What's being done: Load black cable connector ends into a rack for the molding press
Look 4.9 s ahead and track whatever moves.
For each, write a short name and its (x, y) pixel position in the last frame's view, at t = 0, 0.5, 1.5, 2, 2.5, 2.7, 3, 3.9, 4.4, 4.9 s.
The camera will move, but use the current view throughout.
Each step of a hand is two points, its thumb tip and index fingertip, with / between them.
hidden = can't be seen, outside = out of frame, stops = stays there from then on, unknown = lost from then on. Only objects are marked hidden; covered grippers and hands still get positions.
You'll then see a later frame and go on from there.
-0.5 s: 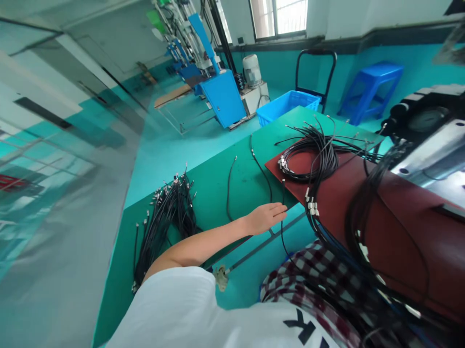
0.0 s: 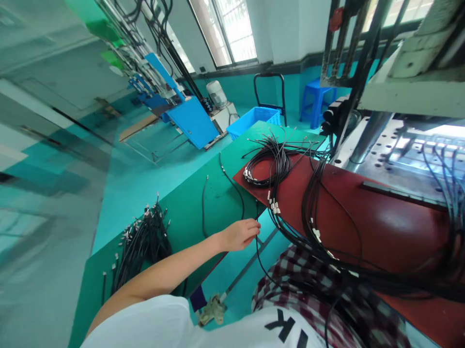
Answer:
long metal rack bar: (404, 194) (404, 194) (404, 194) (392, 198) (400, 200) (404, 199) (410, 198) (428, 200) (424, 209) (416, 200)
bundle of black cables with metal connectors: hidden hidden (418, 275) (410, 272) (402, 267) (399, 265) (400, 264) (404, 258) (398, 264) (400, 262)
left hand: (254, 236)/(259, 235) (307, 251)/(295, 252) (398, 187)/(391, 183) (425, 187)/(412, 202) (426, 185)/(421, 202) (432, 191)/(415, 203) (432, 192)/(412, 201) (433, 192)/(418, 205) (433, 199)/(417, 213) (429, 192)/(410, 205)

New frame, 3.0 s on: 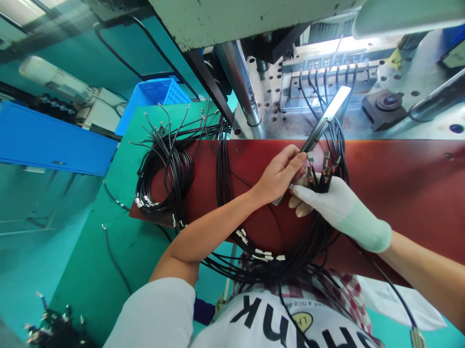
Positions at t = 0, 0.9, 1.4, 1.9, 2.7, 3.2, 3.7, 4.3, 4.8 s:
long metal rack bar: (312, 143) (324, 140) (324, 149) (317, 144) (324, 149) (334, 152) (324, 154) stops
bundle of black cables with metal connectors: (304, 259) (303, 257) (303, 257) (303, 257) (301, 253) (299, 256) (297, 257) (295, 257) (292, 258)
left hand: (310, 153)/(301, 166) (309, 156)/(306, 172) (312, 163)/(309, 178) (306, 157)/(301, 172) (307, 162)/(305, 176) (313, 171)/(304, 180) (307, 164)/(296, 178) stops
right hand: (293, 188)/(293, 196) (305, 189)/(306, 192) (303, 193)/(311, 203) (307, 190)/(308, 179) (311, 183)/(312, 181) (301, 188)/(302, 189) (301, 197)/(301, 188) (299, 195)/(299, 189) (296, 203)/(296, 193)

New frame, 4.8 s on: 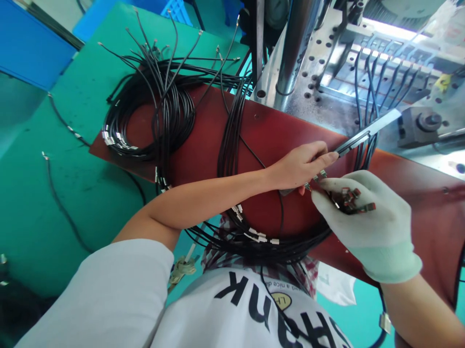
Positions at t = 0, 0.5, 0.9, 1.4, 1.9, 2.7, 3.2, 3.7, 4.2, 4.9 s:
long metal rack bar: (339, 152) (340, 151) (343, 151) (345, 151) (364, 146) (357, 159) (348, 154) (353, 154) (357, 162) (464, 156)
bundle of black cables with metal connectors: (299, 247) (300, 248) (305, 247) (305, 249) (325, 259) (317, 255) (315, 252) (314, 249) (315, 251) (331, 292)
left hand: (353, 153)/(325, 167) (351, 154)/(325, 166) (346, 157)/(327, 168) (351, 155)/(329, 166) (366, 153)/(337, 162) (355, 163)/(333, 173) (347, 163)/(324, 169) (346, 158)/(327, 171) (351, 178)/(324, 178) (439, 192)/(360, 182)
right hand: (318, 195)/(321, 183) (317, 195)/(321, 191) (330, 185)/(330, 180) (338, 201)/(345, 186) (421, 210)/(391, 203) (347, 181)/(346, 189) (349, 175)/(346, 174) (354, 172)/(357, 198) (353, 173)/(347, 196) (348, 230)/(345, 234)

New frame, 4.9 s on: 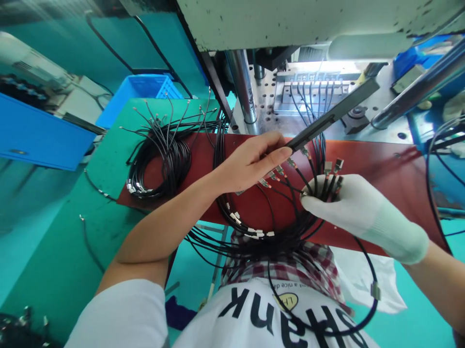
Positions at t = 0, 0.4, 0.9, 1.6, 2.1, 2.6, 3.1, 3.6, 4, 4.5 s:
long metal rack bar: (309, 133) (298, 140) (295, 152) (297, 157) (295, 160) (291, 164) (292, 165) (295, 168) stops
left hand: (299, 153)/(285, 162) (288, 153)/(280, 162) (288, 161)/(280, 171) (289, 164)/(281, 175) (286, 166)/(280, 177) (288, 177)/(277, 182) (286, 172)/(280, 183) (291, 175)/(282, 184) (292, 184)/(283, 187) (289, 178)/(282, 186)
right hand: (304, 199)/(306, 203) (329, 181)/(323, 179) (312, 158)/(309, 170) (303, 165)/(310, 177) (303, 168)/(308, 176) (297, 170)/(301, 177) (305, 172)/(301, 172) (305, 172)/(309, 179) (304, 176)/(305, 177) (326, 186)/(325, 181)

